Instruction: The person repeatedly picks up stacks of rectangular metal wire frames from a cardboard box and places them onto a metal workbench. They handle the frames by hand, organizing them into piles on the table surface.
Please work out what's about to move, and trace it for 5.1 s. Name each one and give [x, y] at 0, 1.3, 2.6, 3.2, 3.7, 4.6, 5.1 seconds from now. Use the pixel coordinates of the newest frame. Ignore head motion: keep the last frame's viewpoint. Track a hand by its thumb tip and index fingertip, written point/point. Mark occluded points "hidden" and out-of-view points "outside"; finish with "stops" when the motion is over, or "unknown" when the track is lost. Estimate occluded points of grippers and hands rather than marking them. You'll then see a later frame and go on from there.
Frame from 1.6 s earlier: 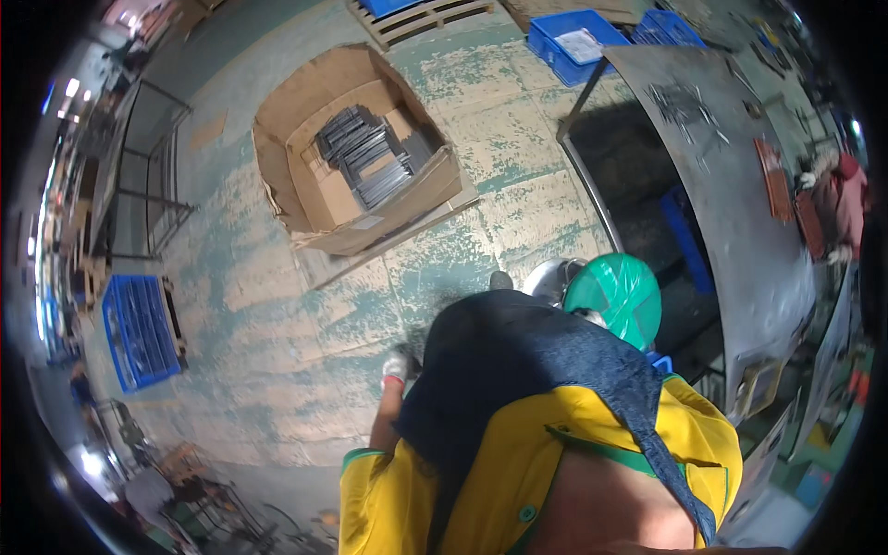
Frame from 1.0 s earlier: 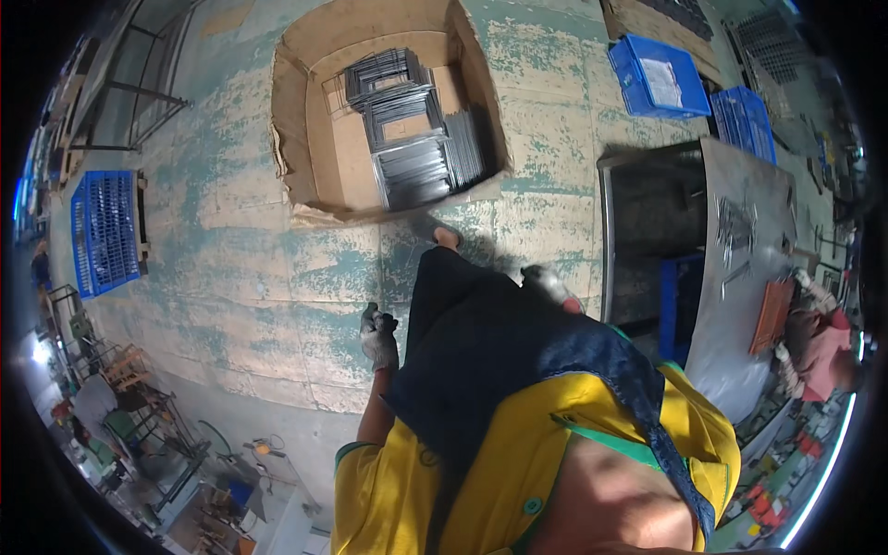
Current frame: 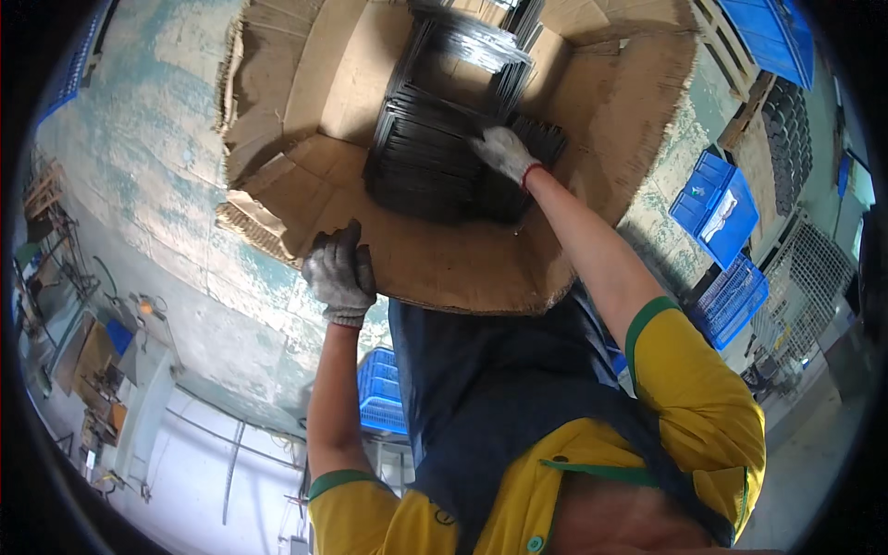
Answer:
stack of rectangular wire frames: [430, 155] [429, 178] [456, 255] [779, 424] [752, 537] [659, 536] [649, 502]
left hand: [361, 248]/[353, 223] [371, 269]/[369, 247] [374, 265]/[361, 238] [496, 355]/[482, 329] [736, 486]/[754, 433] [699, 470]/[681, 484] [657, 490]/[673, 478]
right hand: [468, 143]/[483, 146] [441, 181]/[432, 191] [486, 255]/[448, 301] [837, 361]/[819, 319] unknown

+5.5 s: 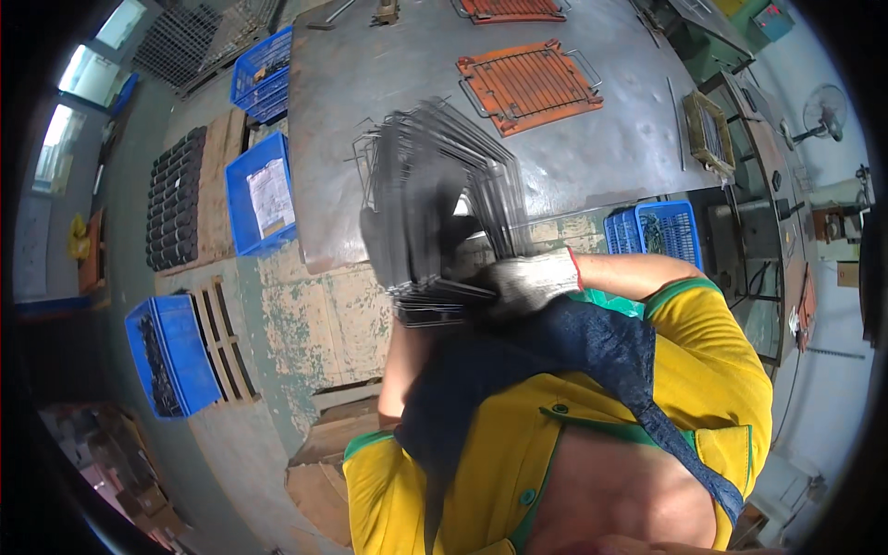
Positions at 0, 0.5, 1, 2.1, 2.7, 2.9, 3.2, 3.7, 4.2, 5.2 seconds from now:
stack of rectangular wire frames: [441, 208] [470, 141] [450, 158] [518, 98] [548, 101] [547, 98] [551, 103] [542, 111] stops
orange jig board with wire rack: [530, 86] [530, 86] [530, 86] [618, 55] [653, 40] stops
left hand: [394, 212]/[415, 181] [485, 154]/[516, 130] [448, 206]/[460, 200] [519, 129]/[529, 131] [557, 133]/[561, 115] [533, 144]/[553, 122] [549, 134]/[549, 130] [532, 162]/[540, 142] [531, 162]/[533, 148] [534, 151]/[537, 145]
right hand: [487, 320]/[457, 309] [508, 228]/[493, 216] [526, 223]/[496, 197] [570, 77]/[572, 75] [555, 99]/[541, 108] [560, 82]/[543, 91] [559, 89]/[542, 94] [570, 121]/[559, 122] [574, 116]/[563, 123] [572, 113]/[566, 118]

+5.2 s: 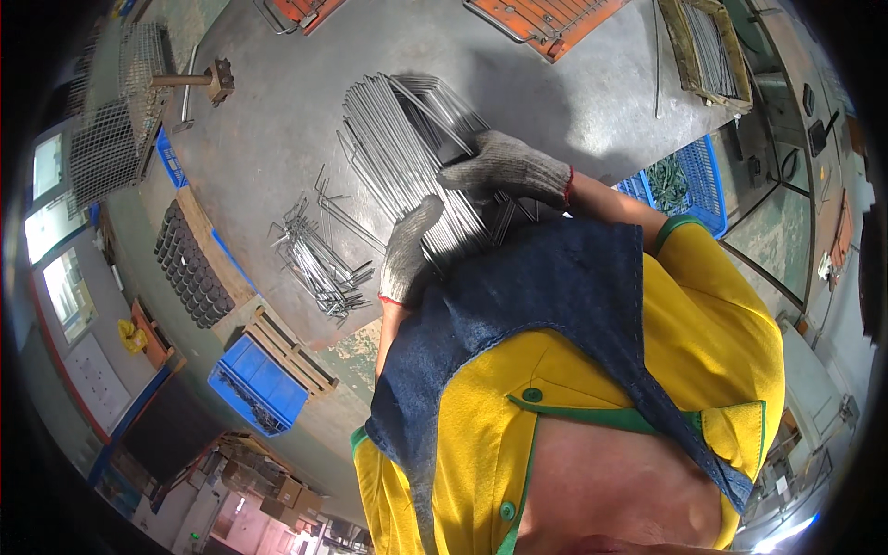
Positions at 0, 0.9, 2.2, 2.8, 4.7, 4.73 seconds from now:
left hand: [428, 223]/[434, 200] [426, 208]/[442, 198] [422, 211]/[438, 201] [423, 213]/[434, 198] [442, 200]/[433, 199] [445, 200]/[434, 199]
right hand: [446, 179]/[449, 169] [453, 167]/[456, 159] [453, 185]/[459, 185] [452, 183]/[456, 173] [459, 236]/[484, 236] [458, 236]/[483, 235]

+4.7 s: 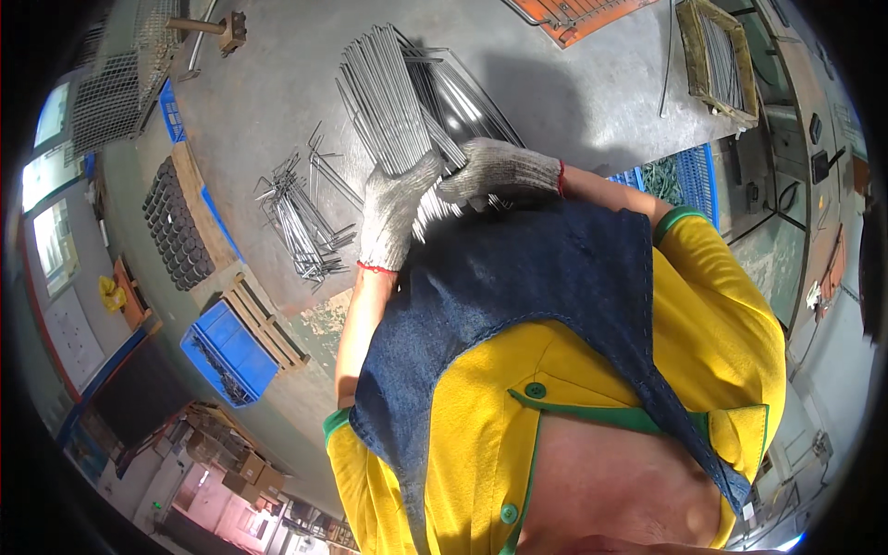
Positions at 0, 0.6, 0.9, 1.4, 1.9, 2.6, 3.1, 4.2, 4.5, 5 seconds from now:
left hand: [434, 156]/[424, 159] [418, 162]/[416, 154] [414, 166]/[417, 161] [416, 168]/[420, 158] [412, 185]/[423, 161] [416, 186]/[430, 164] [418, 183]/[433, 163] [411, 195]/[434, 163] [412, 190]/[430, 159] [409, 199]/[429, 160]
right hand: [443, 196]/[470, 200] [470, 195]/[456, 191] [467, 190]/[466, 183] [442, 195]/[459, 182] [457, 110]/[460, 137] [446, 113]/[447, 125] [416, 139]/[431, 139] [439, 125]/[435, 126] [445, 119]/[431, 117] [440, 122]/[435, 123]

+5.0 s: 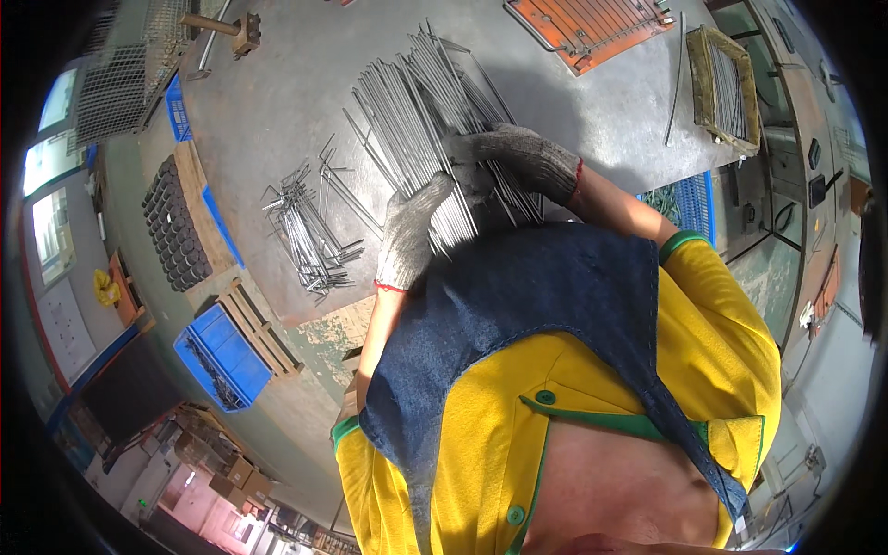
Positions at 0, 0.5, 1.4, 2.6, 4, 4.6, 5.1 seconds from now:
left hand: [424, 221]/[446, 184] [425, 215]/[441, 185] [430, 203]/[444, 178] [430, 202]/[442, 182] [434, 192]/[435, 176] [433, 188]/[441, 177] [425, 191]/[436, 172]

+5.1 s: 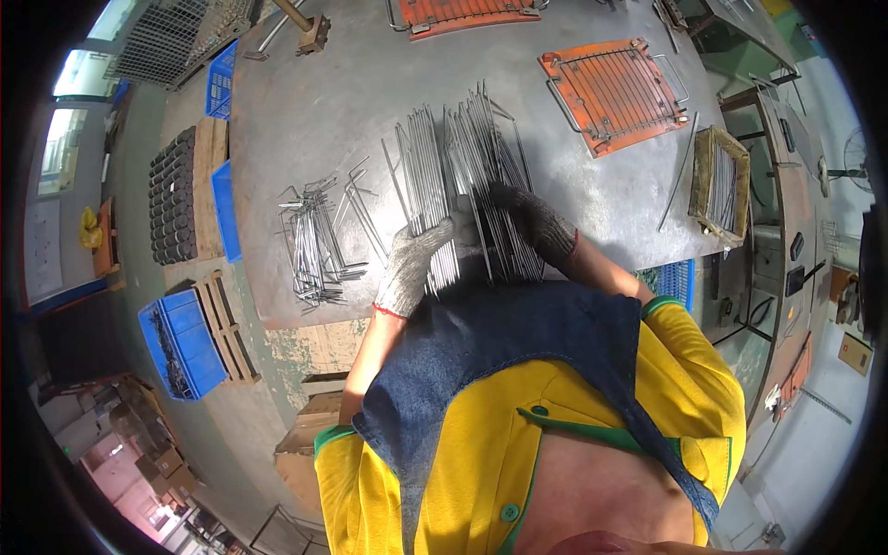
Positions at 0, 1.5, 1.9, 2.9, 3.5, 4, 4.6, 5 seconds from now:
left hand: [449, 230]/[460, 216] [444, 223]/[442, 209] [439, 226]/[439, 214] [430, 213]/[448, 221] [431, 227]/[440, 221] [436, 224]/[443, 214] [437, 225]/[438, 218] [439, 237]/[445, 222]
right hand: [493, 188]/[466, 196] [486, 185]/[461, 194] [485, 187]/[461, 192] [481, 188]/[466, 194] [486, 192]/[452, 205] [485, 191]/[454, 207] [481, 194]/[448, 208] [481, 189]/[451, 200]

